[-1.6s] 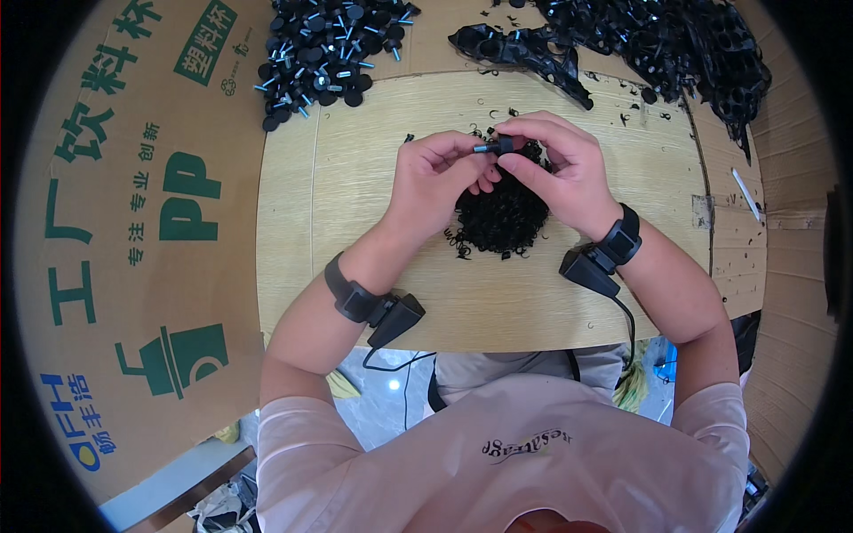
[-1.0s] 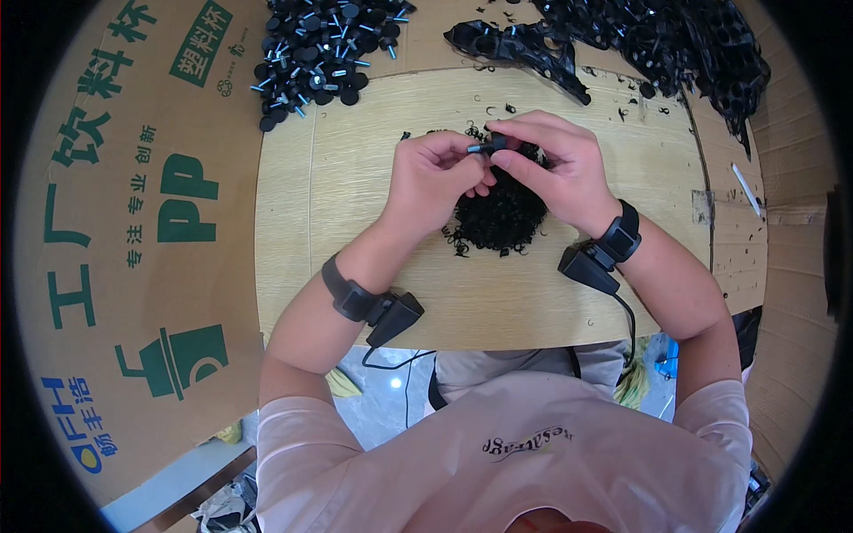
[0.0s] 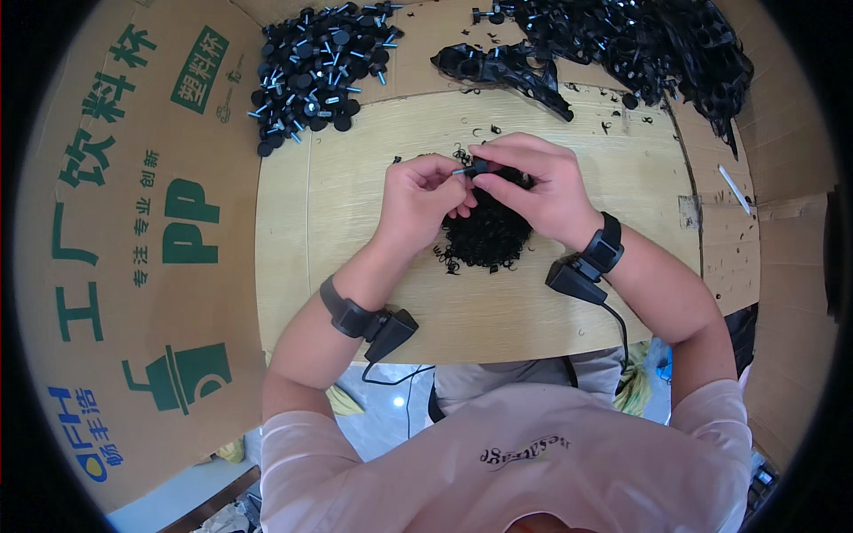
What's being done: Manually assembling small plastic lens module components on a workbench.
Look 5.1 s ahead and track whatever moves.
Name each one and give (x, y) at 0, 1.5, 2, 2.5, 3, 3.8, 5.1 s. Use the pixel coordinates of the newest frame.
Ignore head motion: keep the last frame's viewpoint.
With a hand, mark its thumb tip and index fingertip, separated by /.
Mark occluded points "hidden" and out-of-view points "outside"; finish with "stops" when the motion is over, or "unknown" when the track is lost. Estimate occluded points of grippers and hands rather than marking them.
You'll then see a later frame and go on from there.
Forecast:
black rubber foot with metal screw: (476, 168) (490, 142) (486, 161) (484, 164) (482, 168) (476, 174) (489, 175)
left hand: (461, 175)/(471, 177) (468, 190)/(477, 193) (468, 170)/(474, 166) (473, 171)/(477, 167) (471, 174)/(477, 172) (461, 176)/(470, 182) (449, 169)/(456, 162)
right hand: (486, 181)/(475, 148) (491, 165)/(491, 132) (495, 175)/(488, 144) (491, 181)/(484, 152) (492, 180)/(483, 152) (490, 186)/(474, 158) (496, 188)/(486, 160)

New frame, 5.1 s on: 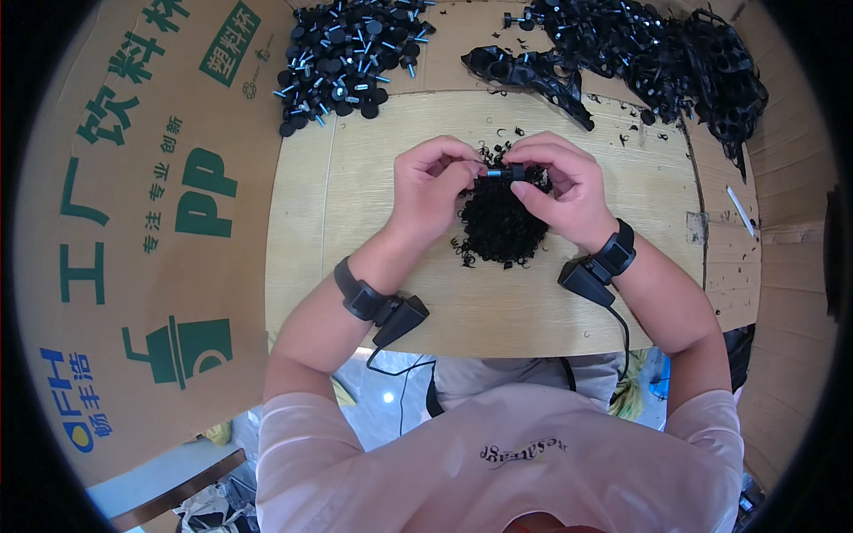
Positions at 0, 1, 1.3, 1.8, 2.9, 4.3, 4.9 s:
black rubber foot with metal screw: (510, 173) (524, 156) (522, 155) (522, 154) (516, 162) (549, 119) (504, 164)
left hand: (472, 165)/(480, 158) (481, 154)/(482, 135) (503, 162)/(496, 133) (471, 143)/(470, 137) (500, 170)/(490, 153) (494, 194)/(506, 148) (490, 170)/(485, 171)
right hand: (516, 186)/(510, 159) (524, 174)/(523, 141) (524, 173)/(523, 143) (521, 173)/(518, 137) (515, 183)/(515, 149) (566, 113)/(544, 105) (510, 175)/(503, 150)

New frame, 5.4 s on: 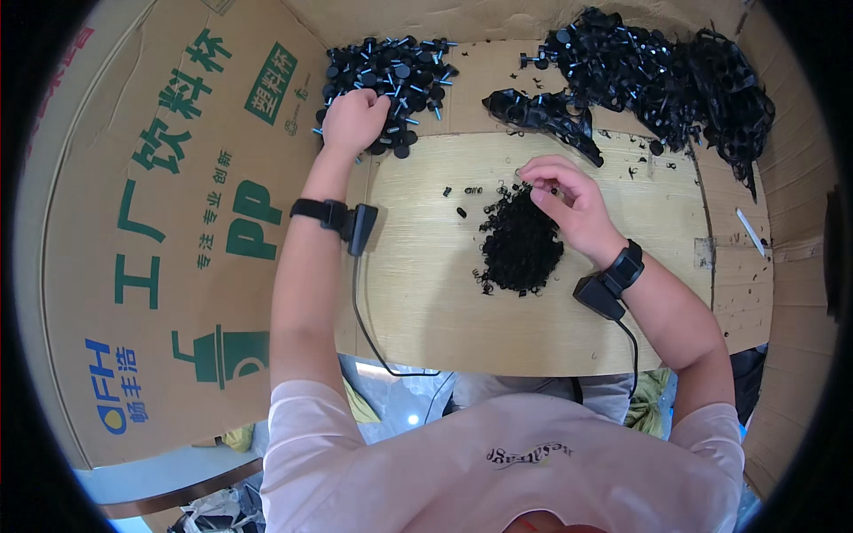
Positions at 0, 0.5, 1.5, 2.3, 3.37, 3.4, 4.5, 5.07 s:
black rubber foot with metal screw: hidden hidden hidden hidden hidden hidden (518, 155) (532, 202)
left hand: (386, 97)/(372, 111) (454, 78)/(449, 74) (526, 119)/(527, 112) (529, 108)/(530, 103) (526, 103)/(528, 99) (526, 100)/(529, 97) (501, 161)/(503, 145) (520, 214)/(520, 182)
right hand: (534, 196)/(525, 180) (547, 172)/(538, 161) (557, 145)/(543, 136) (558, 146)/(545, 127) (560, 147)/(541, 131) (561, 148)/(541, 132) (562, 149)/(551, 118) (535, 218)/(531, 190)

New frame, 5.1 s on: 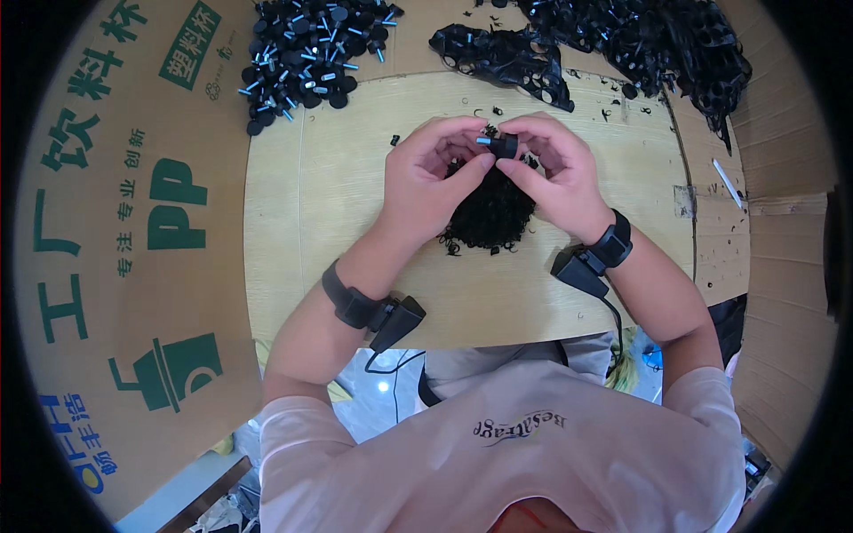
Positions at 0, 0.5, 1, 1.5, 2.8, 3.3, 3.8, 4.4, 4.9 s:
black rubber foot with metal screw: (501, 145) (508, 145) (504, 148) (501, 155) (507, 149) (508, 147) (516, 143) (498, 153) (488, 175)
left hand: (487, 160)/(485, 122) (493, 160)/(495, 133) (486, 157)/(490, 134) (483, 157)/(487, 141) (483, 152)/(483, 126) (475, 152)/(470, 130) (479, 156)/(481, 142) (457, 156)/(475, 144) (454, 161)/(455, 167)
right hand: (505, 164)/(500, 131) (508, 163)/(508, 114) (504, 169)/(505, 129) (503, 168)/(501, 137) (506, 173)/(508, 133) (503, 170)/(504, 136) (515, 161)/(518, 124) (496, 169)/(504, 139) (489, 189)/(494, 158)

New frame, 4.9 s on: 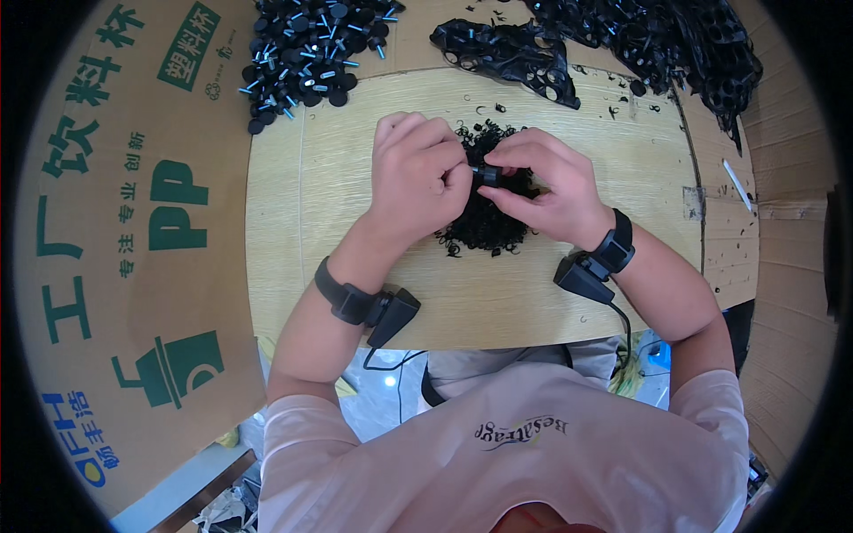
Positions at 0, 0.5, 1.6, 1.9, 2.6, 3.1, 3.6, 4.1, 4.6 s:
black rubber foot with metal screw: (488, 175) (516, 143) (515, 149) (508, 155) (535, 116) (523, 126) (431, 123) hidden hidden
left hand: (454, 161)/(454, 167) (311, 104)/(322, 109) (496, 163)/(495, 150) (471, 134)/(470, 129) (486, 168)/(487, 166) (512, 211)/(501, 169) (417, 114)/(409, 126) (303, 67)/(294, 67) (406, 27)/(403, 21)
right hand: (489, 190)/(493, 158) (509, 157)/(521, 134) (511, 175)/(522, 135) (510, 173)/(505, 137) (540, 122)/(530, 99) (525, 137)/(522, 109) (506, 161)/(506, 120) (506, 150)/(499, 132) (525, 127)/(519, 119)

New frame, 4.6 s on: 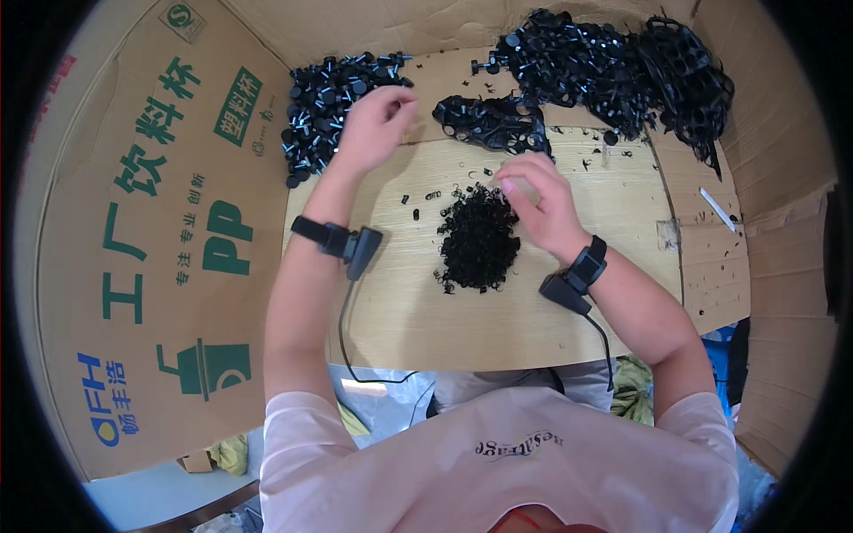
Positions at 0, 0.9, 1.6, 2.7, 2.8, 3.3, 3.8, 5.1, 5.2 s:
black rubber foot with metal screw: hidden hidden hidden hidden hidden hidden (421, 94) (485, 180) (491, 194)
left hand: (415, 106)/(413, 99) (472, 118)/(470, 112) (461, 108)/(461, 104) (464, 113)/(465, 109) (454, 112)/(456, 105) (459, 116)/(450, 109) (411, 86)/(423, 92) (491, 194)/(483, 170) (491, 213)/(488, 188)
right hand: (506, 186)/(502, 180) (493, 140)/(482, 134) (492, 140)/(480, 129) (492, 138)/(478, 109) (491, 140)/(475, 114) (487, 141)/(472, 119) (485, 142)/(471, 120) (494, 181)/(484, 164) (501, 198)/(490, 182)

